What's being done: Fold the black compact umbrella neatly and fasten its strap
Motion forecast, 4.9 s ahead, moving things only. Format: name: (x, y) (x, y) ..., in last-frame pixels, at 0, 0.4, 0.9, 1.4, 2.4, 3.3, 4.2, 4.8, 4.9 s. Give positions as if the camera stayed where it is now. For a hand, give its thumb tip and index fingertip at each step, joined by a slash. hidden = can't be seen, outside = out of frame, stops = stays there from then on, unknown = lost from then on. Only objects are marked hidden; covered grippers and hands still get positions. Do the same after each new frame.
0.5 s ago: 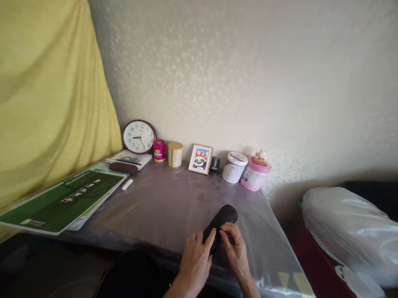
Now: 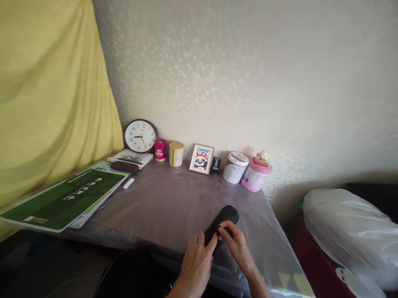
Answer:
black compact umbrella: (215, 229) (214, 235) (213, 236) (214, 235) (211, 229) (228, 233) (220, 224) (225, 235) (226, 236)
left hand: (205, 254)/(217, 233) (204, 263)/(208, 231) (195, 270)/(204, 233) (191, 268)/(207, 236) (185, 242)/(192, 213) (205, 251)/(203, 241) (207, 250)/(208, 231) (202, 258)/(204, 225) (203, 257)/(205, 226)
right hand: (220, 227)/(219, 230) (214, 222)/(214, 220) (218, 225)/(213, 218) (227, 230)/(223, 225) (260, 247)/(254, 241) (258, 241)/(251, 238) unknown

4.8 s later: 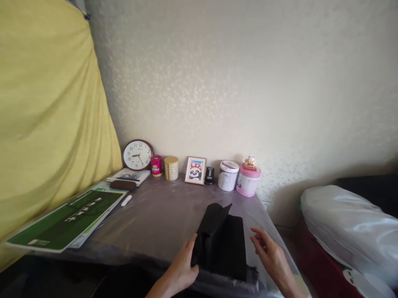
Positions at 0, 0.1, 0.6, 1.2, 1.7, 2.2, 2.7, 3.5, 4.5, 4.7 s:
left hand: (196, 266)/(198, 233) (197, 265)/(199, 234) (196, 281)/(202, 242) (201, 275)/(203, 251) (201, 264)/(213, 244) (201, 266)/(211, 243) (203, 285)/(209, 242) (202, 287)/(208, 241) (206, 260)/(206, 243) (213, 264)/(216, 248)
right hand: (252, 239)/(249, 232) (242, 233)/(238, 222) (220, 213)/(214, 212) (202, 219)/(201, 222) (205, 223)/(201, 224) (215, 207)/(211, 206) (229, 215)/(227, 211) (229, 220)/(228, 224) (205, 217)/(204, 218) (203, 219)/(201, 225)

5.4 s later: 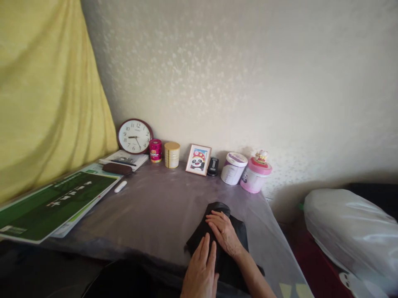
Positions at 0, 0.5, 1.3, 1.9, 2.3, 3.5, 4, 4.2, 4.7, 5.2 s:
black compact umbrella: (217, 246) (219, 242) (219, 242) (219, 241) (220, 243) (218, 241) (215, 242) (215, 245) (213, 237) (216, 240)
left hand: (206, 272)/(215, 243) (208, 273)/(213, 241) (201, 284)/(208, 239) (200, 282)/(208, 239) (201, 281)/(207, 238) (201, 288)/(208, 242) (200, 276)/(203, 246) (207, 262)/(209, 253) (207, 271)/(214, 250) (206, 271)/(211, 239)
right hand: (211, 224)/(205, 222) (229, 204)/(224, 203) (250, 236)/(247, 232) (231, 267)/(227, 256) (255, 248)/(250, 247) (220, 211)/(219, 213) (211, 213)/(212, 208) (206, 216)/(203, 217) (208, 233)/(201, 232) (212, 209)/(207, 207)

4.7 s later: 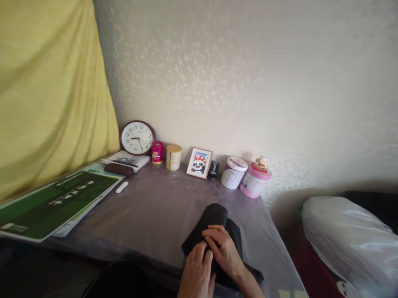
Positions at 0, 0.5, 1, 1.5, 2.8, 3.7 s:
left hand: (206, 274)/(213, 253) (205, 275)/(211, 243) (200, 285)/(206, 241) (197, 279)/(204, 237) (196, 279)/(201, 237) (199, 285)/(203, 243)
right hand: (208, 237)/(202, 235) (212, 212)/(207, 210) (229, 229)/(225, 223) (233, 236)/(230, 226) (243, 230)/(240, 236) (216, 206)/(215, 207)

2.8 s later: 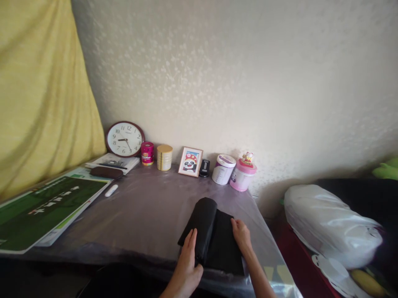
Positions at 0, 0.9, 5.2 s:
black compact umbrella: (210, 234) (205, 235) (222, 237)
left hand: (193, 268)/(195, 230) (195, 273)/(198, 236) (202, 263)/(197, 233)
right hand: (234, 220)/(231, 226) (209, 200)/(207, 202) (243, 235)/(236, 233)

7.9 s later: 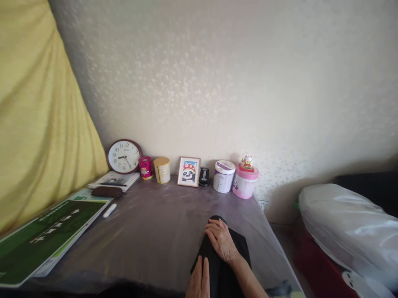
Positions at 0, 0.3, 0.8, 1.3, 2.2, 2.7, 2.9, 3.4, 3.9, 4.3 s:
left hand: (200, 283)/(206, 261) (199, 285)/(205, 260) outside/(206, 259) outside/(206, 259) outside/(206, 260) outside/(207, 265) outside/(204, 266) (208, 294)/(213, 264) (205, 297)/(208, 259) outside/(206, 258)
right hand: (209, 231)/(202, 234) (214, 217)/(209, 217) (252, 243)/(248, 245) (242, 242)/(241, 243) (230, 225)/(230, 235) (214, 222)/(215, 220) (212, 224)/(211, 224) (210, 227)/(207, 231) (207, 248)/(201, 249) (211, 221)/(205, 223)

